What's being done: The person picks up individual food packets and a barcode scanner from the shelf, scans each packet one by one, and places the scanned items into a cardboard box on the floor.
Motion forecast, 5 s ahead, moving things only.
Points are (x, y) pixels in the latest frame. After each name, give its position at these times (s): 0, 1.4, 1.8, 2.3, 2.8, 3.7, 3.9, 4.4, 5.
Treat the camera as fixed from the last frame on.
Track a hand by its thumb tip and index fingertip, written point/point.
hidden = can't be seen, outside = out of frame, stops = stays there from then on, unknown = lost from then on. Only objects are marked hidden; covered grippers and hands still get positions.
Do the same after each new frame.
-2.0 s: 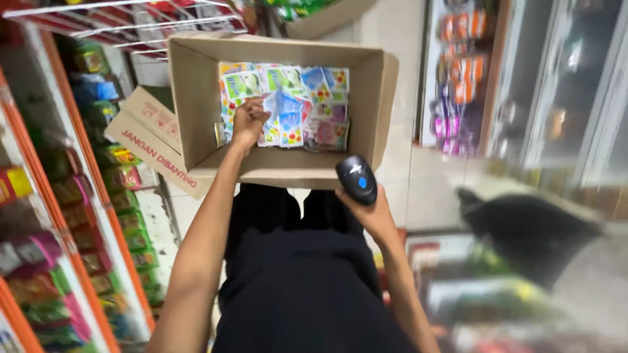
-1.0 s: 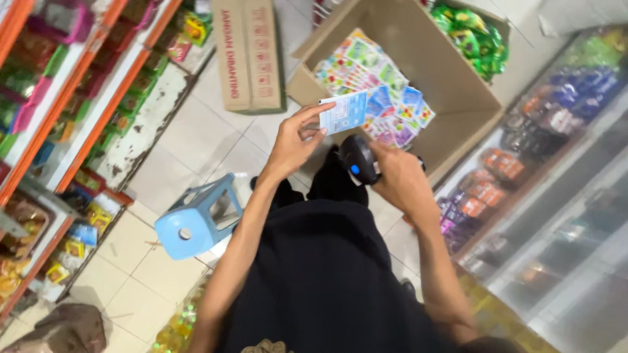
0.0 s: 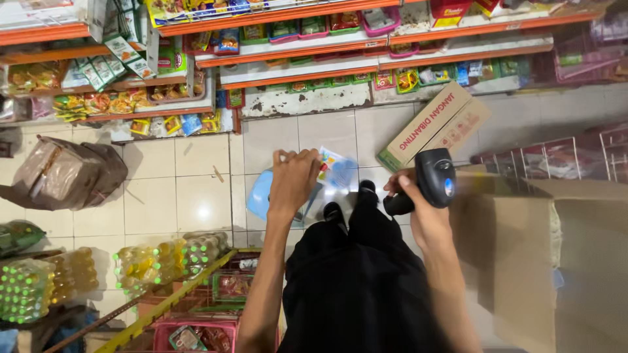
black barcode scanner: (433, 178) outside outside outside outside outside outside outside outside
blue Nutrijell packet: (335, 169) outside outside outside hidden hidden hidden hidden hidden
left hand: (324, 165)/(323, 153) outside outside outside outside outside outside outside outside
right hand: (401, 180)/(400, 177) outside outside outside outside outside outside outside outside

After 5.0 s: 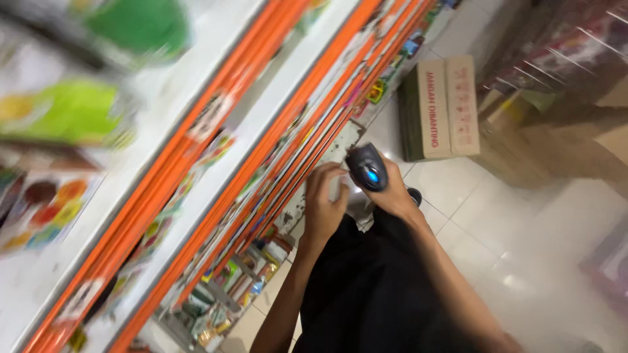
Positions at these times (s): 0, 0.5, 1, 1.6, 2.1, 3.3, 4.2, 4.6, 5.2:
black barcode scanner: (367, 168) (544, 205) outside outside outside outside outside outside outside
blue Nutrijell packet: hidden hidden outside outside (553, 128) outside outside outside outside
left hand: (338, 178)/(335, 168) (544, 195)/(547, 186) outside (621, 117)/(617, 115) (545, 150)/(543, 127) outside outside outside outside
right hand: (355, 180)/(354, 153) (518, 200)/(520, 198) outside outside outside outside outside outside outside

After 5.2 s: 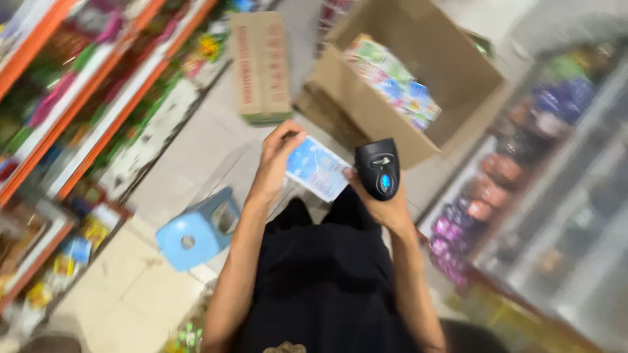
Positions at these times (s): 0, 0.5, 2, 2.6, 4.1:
black barcode scanner: (378, 170) (211, 226) outside outside outside
blue Nutrijell packet: (319, 168) (130, 245) outside outside hidden
left hand: (304, 135)/(305, 140) (112, 263)/(98, 273) outside/(10, 307) outside outside
right hand: (350, 178)/(358, 171) (183, 251)/(175, 239) outside outside outside

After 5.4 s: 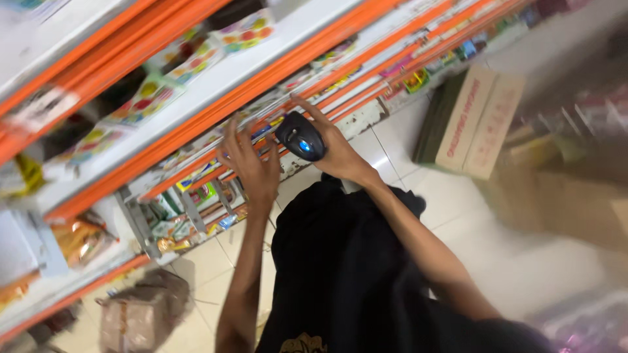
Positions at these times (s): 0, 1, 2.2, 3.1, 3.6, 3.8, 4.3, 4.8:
black barcode scanner: (300, 136) outside outside outside outside outside outside outside
left hand: (271, 135)/(255, 120) outside outside outside outside outside outside outside
right hand: (301, 151)/(291, 129) (624, 326)/outside outside outside outside outside outside outside

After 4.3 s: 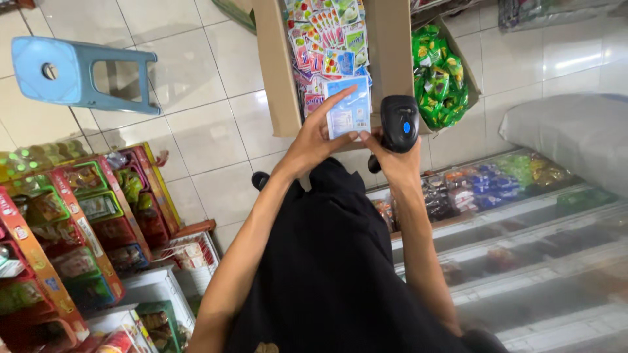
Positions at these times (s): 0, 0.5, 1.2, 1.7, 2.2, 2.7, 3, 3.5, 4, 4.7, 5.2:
black barcode scanner: (399, 124) (410, 129) (375, 102) (116, 23) outside hidden hidden hidden hidden hidden outside
blue Nutrijell packet: (348, 108) (342, 119) (221, 147) (58, 85) outside outside hidden hidden hidden hidden hidden
left hand: (355, 141)/(355, 89) (337, 139)/(343, 104) (243, 101)/(264, 120) outside/(17, 72) outside unknown
right hand: (362, 136)/(371, 136) (375, 137)/(380, 120) (335, 123)/(348, 115) (76, 51)/(95, 42) outside unknown

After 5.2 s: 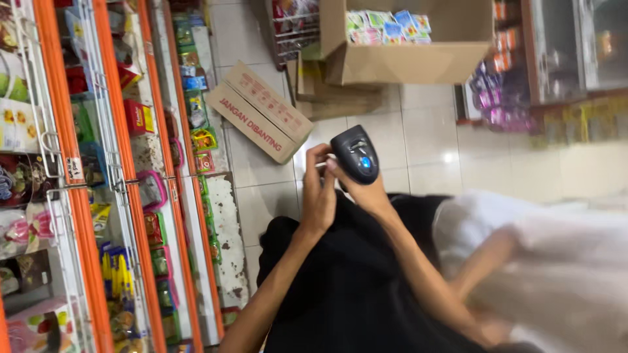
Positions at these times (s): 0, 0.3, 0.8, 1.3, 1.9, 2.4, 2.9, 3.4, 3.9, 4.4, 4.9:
black barcode scanner: (355, 154) (398, 130) (452, 91) (469, 75) (471, 78) (484, 81) (460, 65) (442, 106) (403, 109) (335, 145) (320, 158)
blue Nutrijell packet: (394, 32) (394, 32) (394, 32) (394, 32) (418, 85) (439, 70) (431, 92) (404, 137) (358, 140) (267, 141) (259, 136)
left hand: (330, 163)/(330, 154) (364, 131)/(368, 127) (402, 106)/(400, 104) (413, 102)/(407, 96) (412, 96)/(408, 92) (436, 82)/(428, 75) (432, 104)/(421, 92) (402, 141)/(391, 133) (356, 146)/(358, 130) (278, 146)/(215, 117) (280, 152)/(236, 112)
right hand: (330, 167)/(332, 165) (374, 138)/(377, 143) (431, 96)/(437, 105) (456, 85)/(458, 89) (456, 85)/(461, 86) (465, 86)/(469, 89) (442, 90)/(450, 79) (431, 131)/(423, 123) (383, 130)/(372, 110) (318, 161)/(324, 165) (309, 178)/(309, 162)

